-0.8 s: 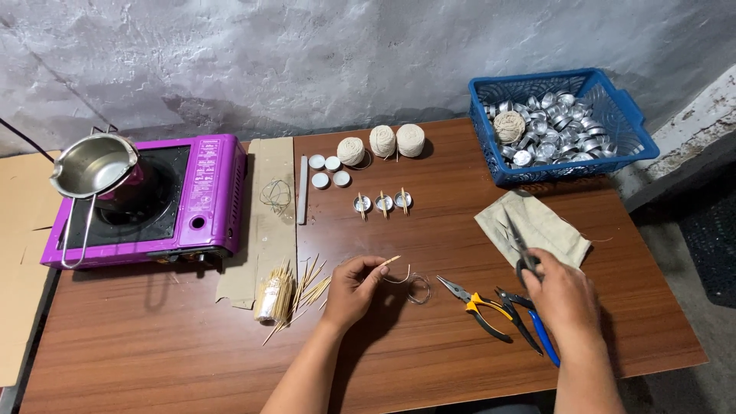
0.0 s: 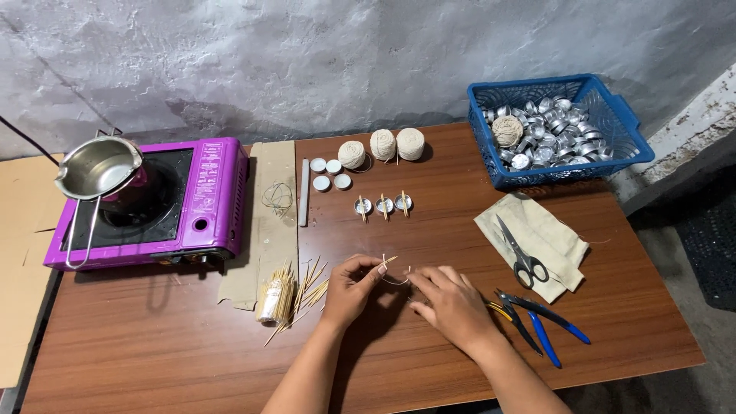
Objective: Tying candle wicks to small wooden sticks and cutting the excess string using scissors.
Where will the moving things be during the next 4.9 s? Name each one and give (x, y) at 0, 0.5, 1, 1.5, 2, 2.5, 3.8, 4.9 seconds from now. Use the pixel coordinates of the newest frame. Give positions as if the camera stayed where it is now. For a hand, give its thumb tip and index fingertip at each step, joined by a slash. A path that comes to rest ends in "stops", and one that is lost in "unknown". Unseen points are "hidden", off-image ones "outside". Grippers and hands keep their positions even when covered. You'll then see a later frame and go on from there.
left hand: (387, 268)/(386, 263) (386, 267)/(387, 260) (396, 272)/(394, 268) (396, 279)/(397, 274) (399, 280)/(399, 279) (397, 282)/(398, 278) (393, 276)/(396, 271) (394, 272)/(395, 269)
right hand: (416, 307)/(408, 278) (418, 296)/(412, 262) (404, 267)/(398, 258) (402, 271)/(398, 267) (403, 270)/(398, 268) (401, 269)/(399, 272) (540, 137)/(519, 128) (560, 110)/(551, 114)

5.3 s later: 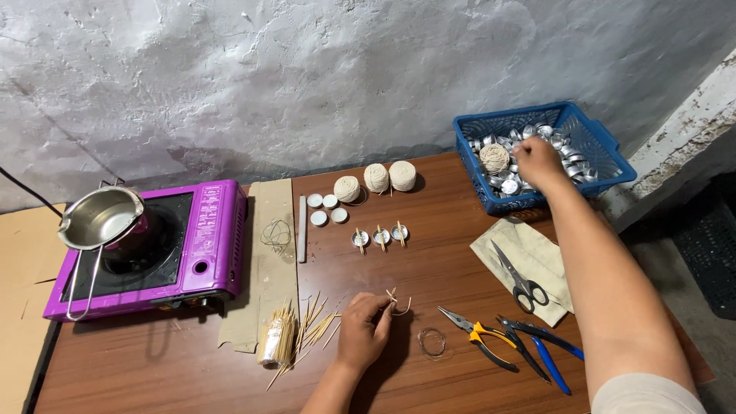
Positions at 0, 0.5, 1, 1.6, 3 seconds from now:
small wooden stick with wick: (391, 296) (389, 296) (380, 291) (376, 288) (417, 233)
aluminum tealight cup: (516, 149) (424, 232) (417, 230) stops
left hand: (394, 307)/(395, 303) (392, 307)/(392, 303) (385, 301)/(385, 296) (381, 298)/(383, 293) (388, 300)/(381, 287)
right hand: (513, 149)/(512, 150) (424, 239)/(423, 231) (418, 246)/(416, 222) (382, 307)/(377, 309) (420, 246)/(424, 251)

